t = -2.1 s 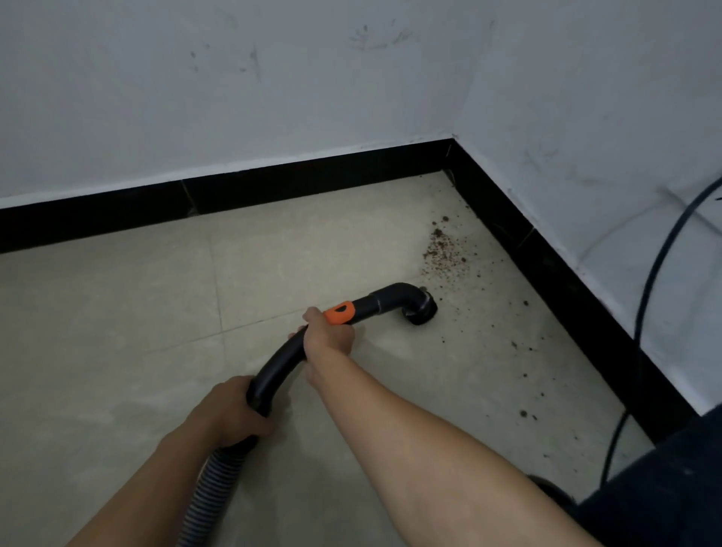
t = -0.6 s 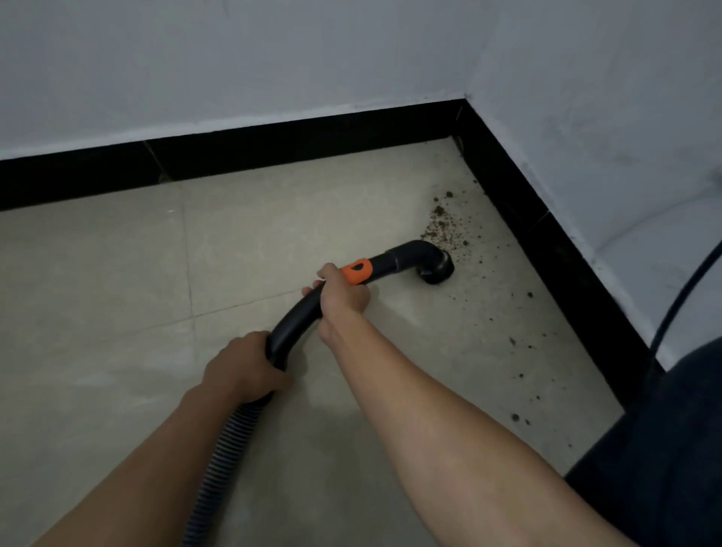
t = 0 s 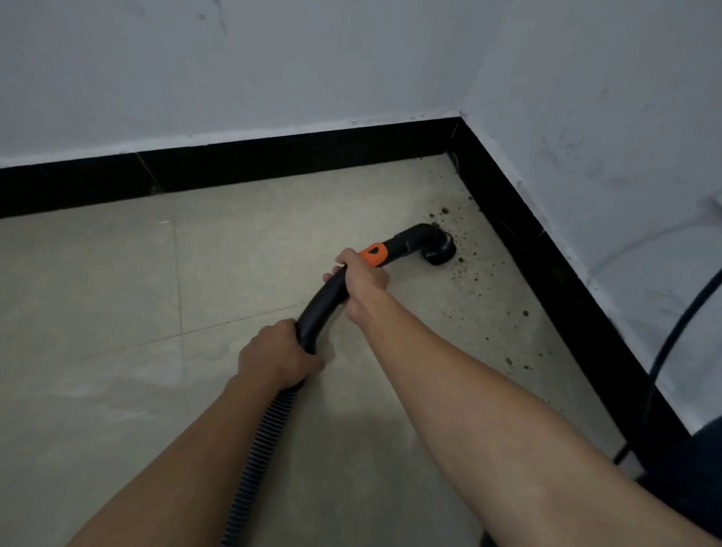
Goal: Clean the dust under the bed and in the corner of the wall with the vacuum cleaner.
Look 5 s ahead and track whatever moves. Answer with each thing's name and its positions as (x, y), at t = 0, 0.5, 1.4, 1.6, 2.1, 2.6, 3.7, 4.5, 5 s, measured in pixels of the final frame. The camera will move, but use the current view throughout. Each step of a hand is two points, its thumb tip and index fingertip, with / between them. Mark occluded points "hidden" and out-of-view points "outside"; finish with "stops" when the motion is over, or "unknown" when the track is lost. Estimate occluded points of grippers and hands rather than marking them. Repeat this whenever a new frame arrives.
black and orange vacuum wand with hose: (372, 256) (372, 227) (369, 172) (384, 164) (408, 161) (424, 210) (403, 172) (420, 250) (465, 291)
left hand: (321, 361)/(301, 341) (333, 332)/(310, 316) (338, 264)/(318, 252) (351, 250)/(333, 239) (383, 248)/(363, 237) (383, 303)/(364, 284) (368, 267)/(349, 247) (346, 338)/(332, 316) (373, 357)/(368, 329)
right hand: (334, 265)/(341, 267) (334, 239)/(339, 241) (335, 185)/(339, 187) (353, 177)/(356, 177) (376, 176)/(380, 176) (389, 219)/(394, 222) (367, 184)/(371, 187) (377, 251)/(383, 255) (423, 282)/(425, 285)

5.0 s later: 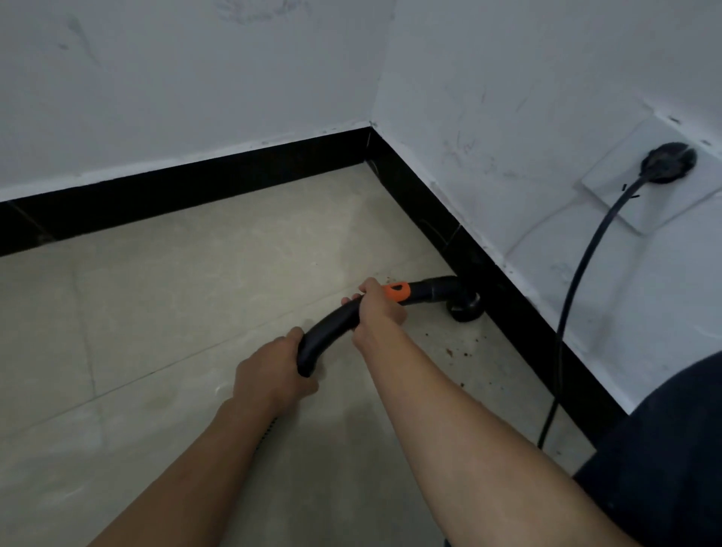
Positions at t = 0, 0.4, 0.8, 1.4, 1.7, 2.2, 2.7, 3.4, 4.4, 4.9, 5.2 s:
black and orange vacuum wand with hose: (395, 293) (397, 286) (315, 252) (374, 313) (371, 303) (318, 323) (246, 255) (300, 250) (387, 47) (329, 192) (298, 415)
left hand: (315, 377)/(305, 350) (323, 374)/(311, 348) (256, 357)/(232, 341) (276, 387)/(270, 361) (280, 383)/(270, 361) (215, 406)/(210, 387) (200, 375)/(167, 366) (133, 525)/(84, 489) outside (229, 12)/(193, 25) (379, 280)/(345, 301)
right hand: (354, 292)/(357, 294) (358, 288)/(361, 290) (272, 260)/(279, 262) (330, 306)/(334, 306) (328, 301)/(334, 300) (276, 316)/(285, 319) (197, 271)/(205, 273) (213, 272)/(219, 262) (289, 87)/(320, 86) (244, 219)/(296, 220) (239, 459)/(286, 460)

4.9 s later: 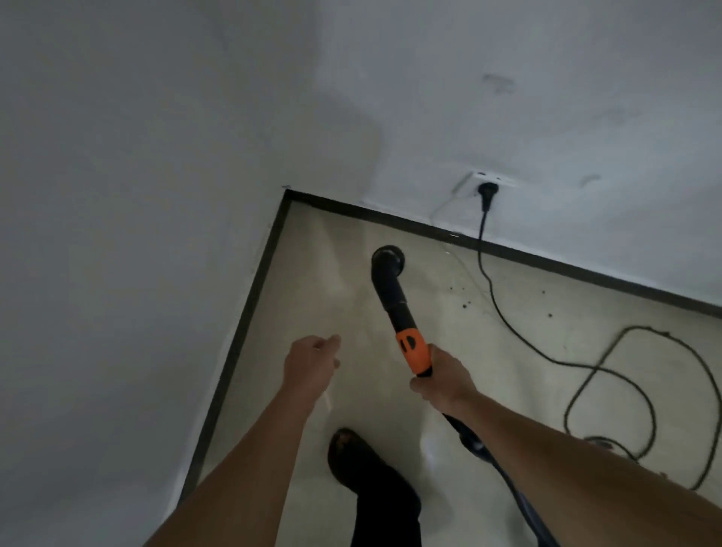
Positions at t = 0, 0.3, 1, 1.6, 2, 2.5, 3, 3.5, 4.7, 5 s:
black and orange vacuum wand with hose: (413, 350) (437, 387) (466, 356) (437, 363) (467, 321) (465, 302) (425, 356) (483, 390) (490, 308) (485, 311)
left hand: (338, 336)/(340, 353) (426, 335)/(425, 353) (475, 330)/(460, 327) (440, 333)/(430, 331) (477, 295)/(461, 289) (473, 275)/(458, 267) (430, 325)/(420, 326) (503, 366)/(487, 357) (507, 285)/(494, 281) (502, 289)/(489, 283)
right hand: (412, 383)/(418, 368) (437, 411)/(446, 399) (464, 374)/(473, 366) (437, 379)/(446, 364) (464, 339)/(474, 331) (462, 320)/(471, 314) (427, 372)/(434, 357) (471, 405)/(484, 398) (483, 327)/(492, 326) (478, 329)/(489, 327)

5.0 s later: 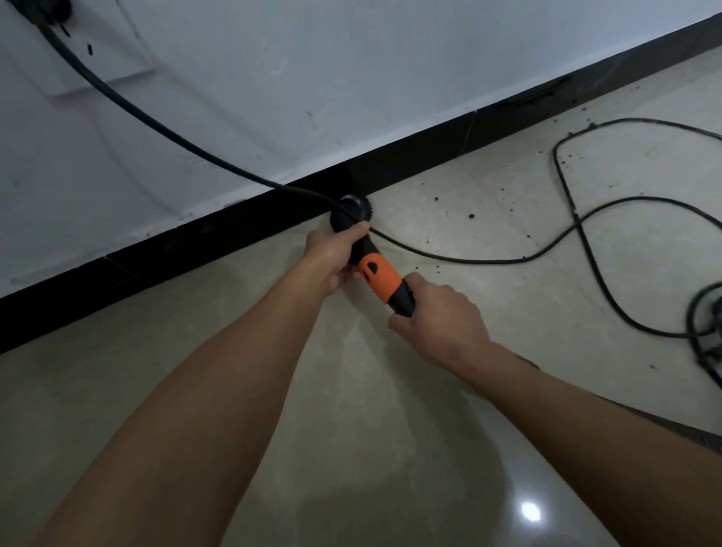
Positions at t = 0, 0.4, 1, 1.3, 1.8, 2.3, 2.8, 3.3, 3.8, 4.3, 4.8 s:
black and orange vacuum wand with hose: (380, 276) (402, 390) (549, 360) (439, 340) (464, 292) (524, 254) (447, 239) (416, 246) (467, 227) (482, 285) (542, 368)
left hand: (372, 225)/(357, 239) (383, 320)/(372, 333) (539, 283)/(510, 295) (423, 282)/(409, 296) (450, 246)/(437, 261) (518, 214)/(498, 230) (439, 203)/(424, 219) (407, 207)/(394, 224) (470, 184)/(448, 199) (477, 237)/(458, 255) (532, 299)/(505, 316)
right hand: (391, 311)/(403, 293) (417, 435)/(422, 402) (553, 418)/(571, 388) (469, 394)/(486, 365) (541, 365)/(548, 338) (587, 325)/(598, 306) (512, 291)/(513, 269) (478, 295)/(480, 274) (513, 282)/(520, 263) (524, 327)/(530, 303) (586, 428)/(585, 385)

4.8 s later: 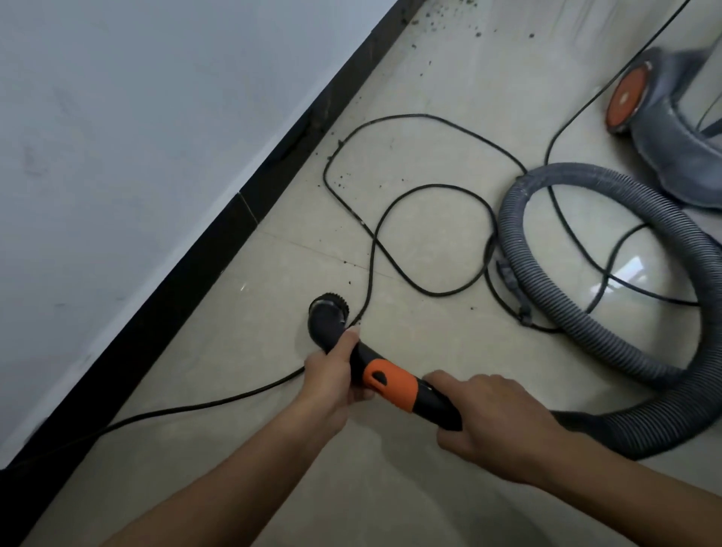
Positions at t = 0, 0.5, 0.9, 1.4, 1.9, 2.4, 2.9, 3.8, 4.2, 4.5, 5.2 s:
black and orange vacuum wand with hose: (390, 383) (439, 359) (435, 311) (385, 344) (341, 306) (279, 341) (246, 332) (580, 364) (492, 353) (513, 246) (533, 232)
black power cord: (368, 302) (368, 302) (352, 283) (245, 241) (278, 251) (283, 280) (292, 275) (352, 257) (330, 238) (335, 261) (369, 270)
left hand: (358, 330)/(354, 350) (391, 308)/(398, 332) (300, 335)/(298, 339) (186, 388)/(175, 398) (197, 378)/(204, 374) (205, 425)/(214, 414) (208, 433)/(217, 426) (353, 299)/(347, 289) (282, 303)/(291, 293) (259, 381)/(275, 373) (365, 283)/(360, 270)
right hand: (432, 418)/(418, 381) (477, 401)/(468, 373) (472, 355)/(468, 336) (423, 379)/(416, 355) (378, 339)/(374, 321) (327, 371)/(319, 354) (287, 358)/(282, 340) (617, 408)/(632, 399) (529, 388)/(550, 377) (526, 291)/(547, 294) (542, 271)/(561, 273)

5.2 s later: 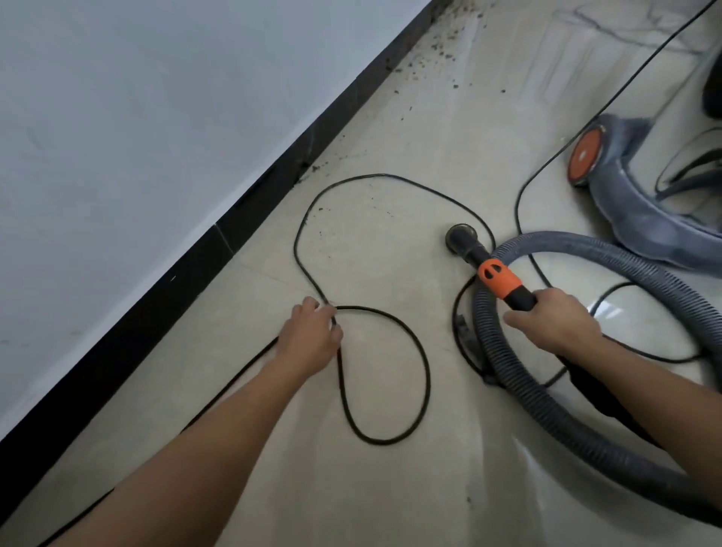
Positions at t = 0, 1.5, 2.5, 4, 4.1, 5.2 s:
black and orange vacuum wand with hose: (499, 279) (391, 208) (353, 228) (315, 225) (318, 239) (417, 220)
black power cord: (342, 308) (273, 257) (269, 253) (313, 264) (322, 269) (326, 241)
left hand: (336, 322)/(332, 308) (290, 310)/(280, 302) (279, 293)/(277, 281) (276, 323)/(291, 305) (279, 324)/(293, 309) (355, 273)/(352, 281)
right hand: (507, 317)/(525, 319) (406, 238)/(416, 236) (372, 254)/(381, 248) (339, 250)/(348, 242) (343, 264)/(352, 255) (425, 259)/(436, 254)

